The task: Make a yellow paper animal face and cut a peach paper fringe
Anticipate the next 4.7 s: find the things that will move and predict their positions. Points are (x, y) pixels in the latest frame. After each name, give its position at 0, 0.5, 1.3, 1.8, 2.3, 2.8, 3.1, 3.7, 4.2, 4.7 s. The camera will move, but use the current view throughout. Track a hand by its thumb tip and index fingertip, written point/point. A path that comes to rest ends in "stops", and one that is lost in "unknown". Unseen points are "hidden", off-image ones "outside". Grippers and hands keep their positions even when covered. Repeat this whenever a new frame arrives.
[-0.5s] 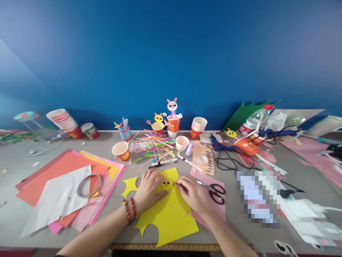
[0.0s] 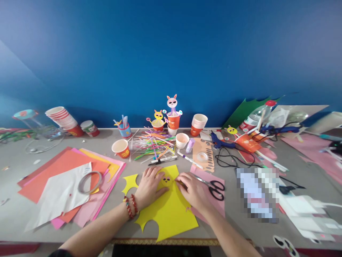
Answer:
yellow paper animal face: (166, 181) (166, 180) (166, 179) (163, 179) (147, 182) (144, 178) stops
black-handled scissors: (211, 186) (211, 186) (211, 186) (211, 186) (211, 186) (211, 186) (208, 183) (210, 182) (221, 185) (221, 185)
left hand: (167, 187)/(167, 175) (164, 189)/(165, 175) (164, 182)/(167, 174) (163, 183)/(163, 174) (148, 186)/(147, 177) (145, 183)/(145, 173) (158, 193)/(160, 185) (178, 227)/(186, 203) (198, 217)/(201, 196) (203, 204)/(200, 184)
right hand: (180, 182)/(176, 182) (180, 181)/(176, 182) (179, 182)/(176, 180) (179, 182)/(176, 181) (180, 182)/(176, 181) (192, 176)/(188, 177) (209, 180)/(205, 177) (207, 178)/(205, 179) (204, 162)/(204, 157) (204, 146)/(205, 143)

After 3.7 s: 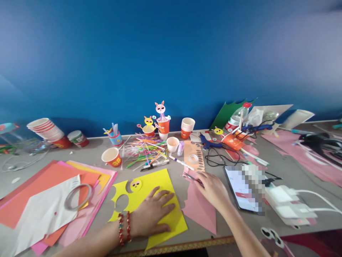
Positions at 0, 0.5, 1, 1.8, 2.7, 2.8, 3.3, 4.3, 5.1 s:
peach paper with fringed edge: (194, 157) (194, 157) (194, 156) (195, 152) (217, 150) (210, 158) (172, 194) (155, 200) (160, 196)
left hand: (172, 233)/(179, 207) (191, 219)/(193, 197) (196, 206)/(192, 185) (193, 169)/(197, 165) (193, 164)/(189, 158) (187, 162)/(182, 157) (153, 190)/(150, 187) (136, 198)/(136, 193) (132, 202)/(130, 192)
right hand: (198, 178)/(196, 180) (195, 164)/(194, 158) (194, 147)/(194, 145) (199, 143)/(198, 141) (233, 151)/(238, 155) (229, 157)/(233, 161) (194, 190)/(197, 192) (197, 194)/(193, 191) (170, 168)/(168, 169)

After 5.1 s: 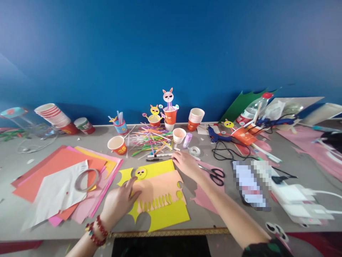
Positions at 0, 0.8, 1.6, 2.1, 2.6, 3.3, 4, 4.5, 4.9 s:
black pen: (158, 159) (191, 183) (208, 194) (195, 196) stops
black pen cap: hidden (172, 184) (161, 197) (164, 204) stops
left hand: (137, 188)/(136, 180) (172, 185)/(172, 181) (162, 197)/(160, 198) (164, 199)/(172, 196) stops
right hand: (175, 159)/(173, 160) (178, 177)/(181, 183) (196, 187)/(196, 190) (183, 192)/(186, 198) (181, 191)/(184, 199) (180, 191)/(184, 198) (181, 191)/(185, 198) (181, 192)/(186, 199) (182, 193)/(188, 200)

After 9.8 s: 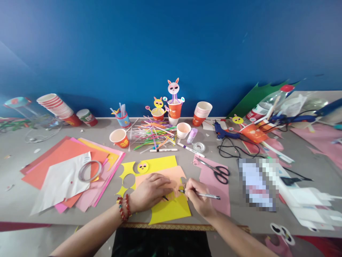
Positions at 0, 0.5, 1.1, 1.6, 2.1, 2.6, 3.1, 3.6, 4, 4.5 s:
black pen: (200, 194) (196, 186) (191, 181) stops
right hand: (187, 188)/(191, 196) (185, 180)/(185, 181) (181, 179)/(184, 184) (181, 178)/(184, 185) (181, 178)/(183, 185) (181, 179)/(183, 186) (181, 181)/(184, 187) (181, 182)/(187, 188) (183, 178)/(186, 186) (181, 178)/(183, 185)

